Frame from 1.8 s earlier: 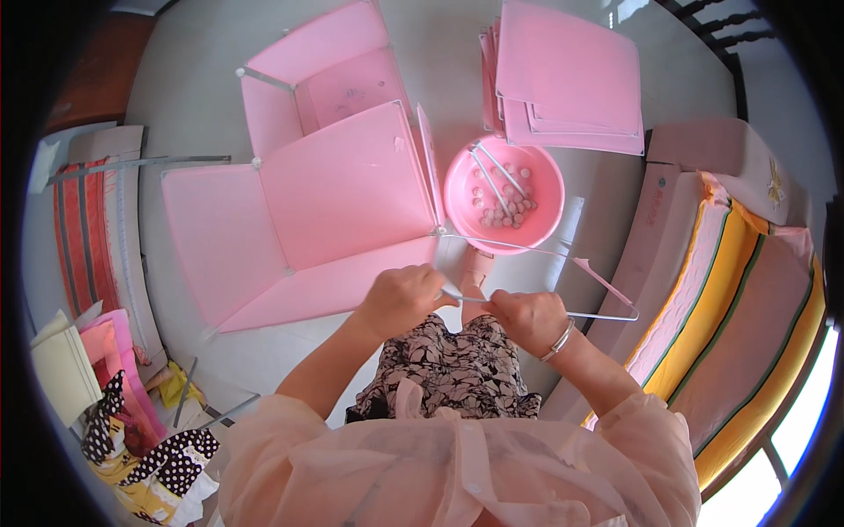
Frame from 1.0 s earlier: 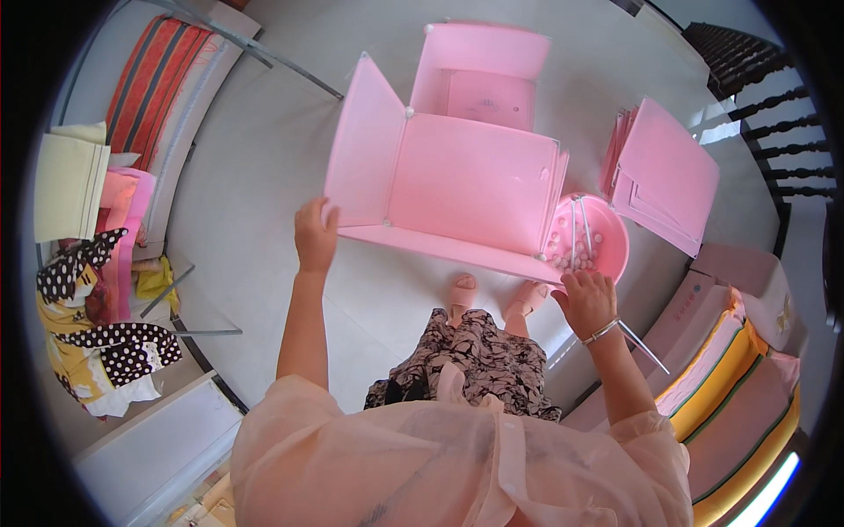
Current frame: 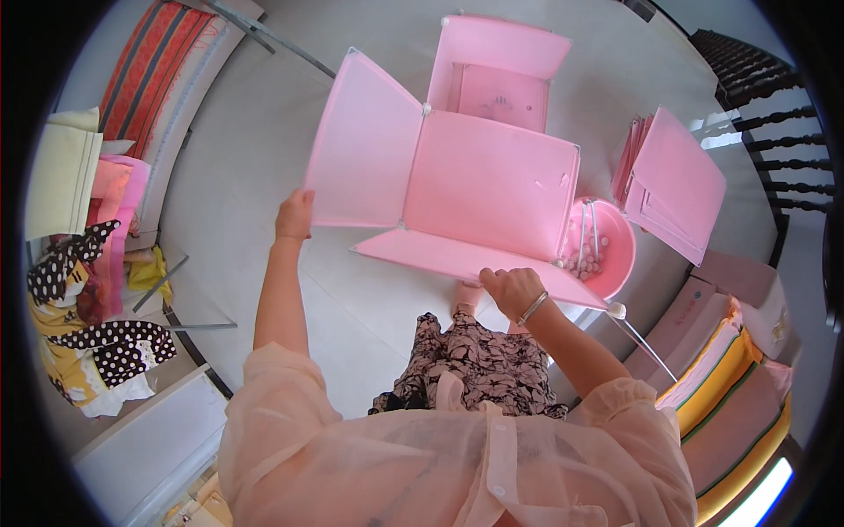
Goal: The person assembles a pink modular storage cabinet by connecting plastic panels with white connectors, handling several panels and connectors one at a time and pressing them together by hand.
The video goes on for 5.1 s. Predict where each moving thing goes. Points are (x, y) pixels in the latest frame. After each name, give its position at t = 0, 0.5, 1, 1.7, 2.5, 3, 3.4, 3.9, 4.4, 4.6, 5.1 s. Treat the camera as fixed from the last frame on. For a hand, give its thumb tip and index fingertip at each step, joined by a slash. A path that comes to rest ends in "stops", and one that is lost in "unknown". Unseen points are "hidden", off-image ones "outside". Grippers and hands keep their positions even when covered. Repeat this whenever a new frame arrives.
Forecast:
pink modular cabinet: (491, 188) (491, 195) (483, 185) (410, 166) (428, 146) (441, 138) (446, 122) (435, 81) (445, 76) (457, 76) (494, 61)
plain pink plastic panel: (365, 148) (380, 142) (390, 138) (379, 137) (374, 122) (384, 126) (388, 126) (387, 104) (394, 98) (403, 88) (429, 61)
left hand: (315, 194)/(313, 207) (341, 187)/(336, 193) (362, 199)/(354, 201) (357, 202)/(362, 194) (351, 204)/(350, 204) (358, 208)/(354, 210) (365, 227)/(365, 226) (349, 147)/(360, 148) (381, 78)/(390, 74) (402, 78)/(412, 75) (431, 106)/(443, 111)
right hand: (494, 290)/(495, 283) (480, 303)/(479, 299) (469, 282)/(482, 277) (336, 223)/(358, 222) (420, 201)/(428, 202) (491, 183)/(501, 186) (386, 116)/(403, 127) (400, 82)/(410, 84) (399, 81)/(410, 77) (390, 75)/(404, 73) (397, 79)/(397, 82)

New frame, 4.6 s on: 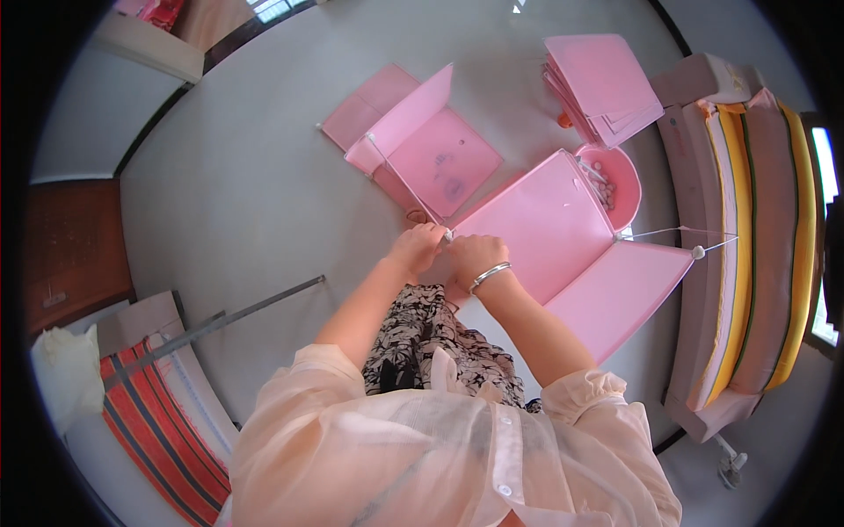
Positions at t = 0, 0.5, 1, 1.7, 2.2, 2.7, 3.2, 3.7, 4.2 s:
pink modular cabinet: (538, 224) (524, 160) (533, 158) (549, 155) (610, 156) (610, 156) (610, 156) (610, 156) (588, 151)
plain pink plastic panel: (471, 263) (478, 235) (504, 242) (536, 274) (575, 325) (635, 225) (629, 118) (621, 115) (621, 115)
plain pink plastic panel: (404, 188) (404, 188) (404, 188) (404, 188) (404, 188) (404, 188) (404, 188) (404, 188) (420, 199)
left hand: (439, 246)/(443, 236) (450, 230)/(460, 222) (459, 242)/(464, 236) (445, 228)/(444, 216) (458, 239)/(459, 234) (456, 217)/(453, 217) (425, 240)/(421, 241) (461, 227)/(465, 224) (437, 212)/(435, 212)
right hand: (459, 267)/(463, 251) (475, 266)/(477, 268) (492, 285)/(496, 281) (566, 375)/(576, 376) (607, 431)/(617, 430) (680, 299)/(671, 302) (675, 184)/(668, 183) (519, 248)/(528, 234) (505, 268)/(520, 244)

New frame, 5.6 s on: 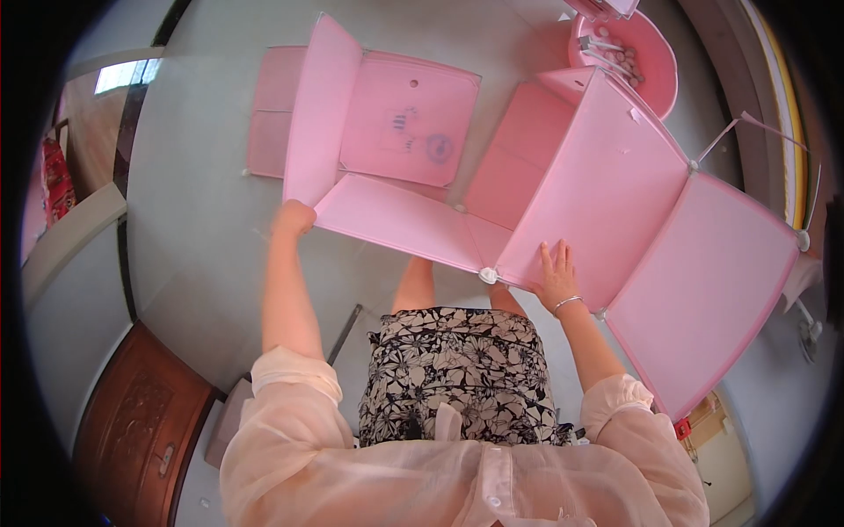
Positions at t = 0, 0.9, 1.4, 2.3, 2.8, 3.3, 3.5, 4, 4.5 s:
pink modular cabinet: (593, 191) (641, 228) (640, 211) (669, 218) (696, 255) (716, 293) (714, 277) (717, 274) (723, 290)
plain pink plastic panel: (396, 221) (451, 265) (453, 255) (570, 313) (583, 330) (589, 325) (624, 333) (673, 357) (664, 353)
pink panel with a crease: (517, 155) (517, 155) (517, 155) (547, 139) (561, 147) (586, 164) (602, 159) (637, 182) (635, 183)
round white connector: (295, 215) (377, 344) (415, 348) (682, 483) (675, 496) hidden hidden hidden hidden
left hand: (309, 217)/(307, 222) (356, 293)/(350, 302) (353, 282)/(355, 297) (609, 381)/(604, 407) (621, 388)/(607, 419) (496, 314)/(489, 293) (537, 313)/(534, 304) (625, 348)/(623, 342) (567, 256)/(553, 248)
right hand: (535, 284)/(548, 244) (541, 279)/(574, 257) (527, 263)/(533, 277) (617, 296)/(619, 289) (617, 317)/(614, 302) (631, 331)/(632, 320) (654, 341)/(651, 330) (658, 365)/(667, 356) (610, 332)/(613, 331)

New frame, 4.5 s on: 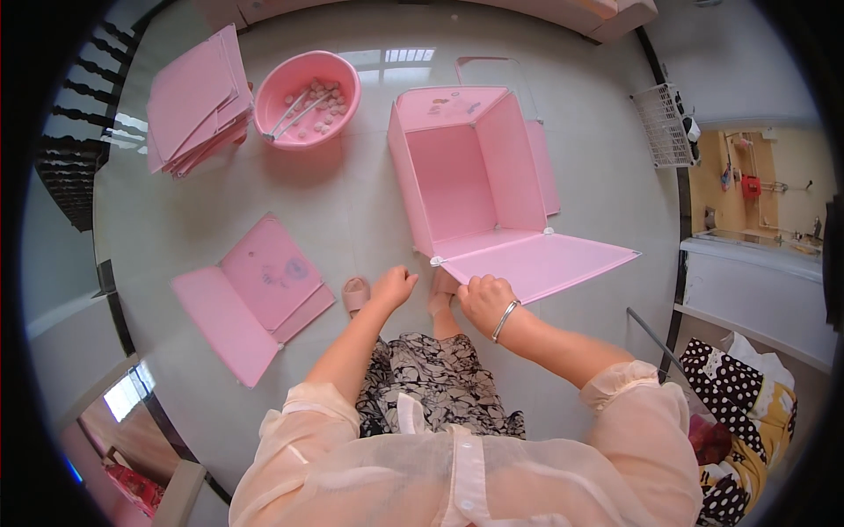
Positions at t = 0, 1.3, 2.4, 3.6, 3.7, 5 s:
pink modular cabinet: (468, 178) (465, 173) (454, 176) (561, 263) (561, 263) (505, 204)
plain pink plastic panel: (541, 263) (508, 181) (656, 246) (468, 176) (452, 168) (360, 47)
pink panel with a crease: (409, 184) (409, 184) (409, 184) hidden hidden (442, 213)
round white connector: hidden hidden hidden (388, 318) (380, 315) (376, 185)
left hand: (417, 276)/(408, 280) (429, 248)/(427, 261) (415, 263)/(404, 278) (406, 289)/(412, 284) (395, 288)/(401, 283) (391, 165)/(390, 170)
right hand: (470, 301)/(474, 298) (501, 335)/(499, 316) (708, 303)/(713, 313) (579, 202)/(572, 210) (566, 196)/(560, 202) (495, 286)/(490, 290)

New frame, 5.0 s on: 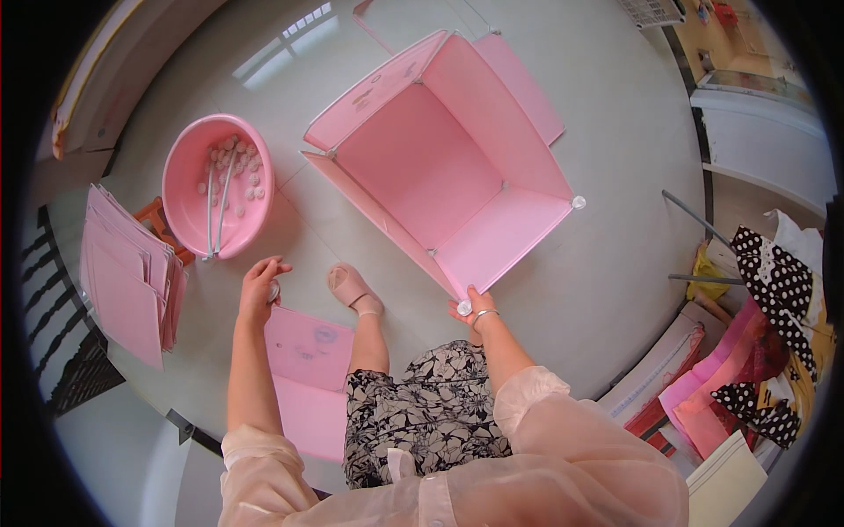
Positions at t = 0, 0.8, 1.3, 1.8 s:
pink modular cabinet: (442, 171) (469, 188) (474, 188) (486, 190)
pink panel with a crease: (380, 221) (421, 260) (436, 269) (452, 275)
left hand: (271, 258)/(277, 257) (267, 186)/(250, 188) (325, 228)/(332, 254) (362, 270)/(360, 282)
right hand: (472, 284)/(470, 286) (546, 298)/(542, 301) (570, 298)/(565, 302) (572, 282)/(569, 284)

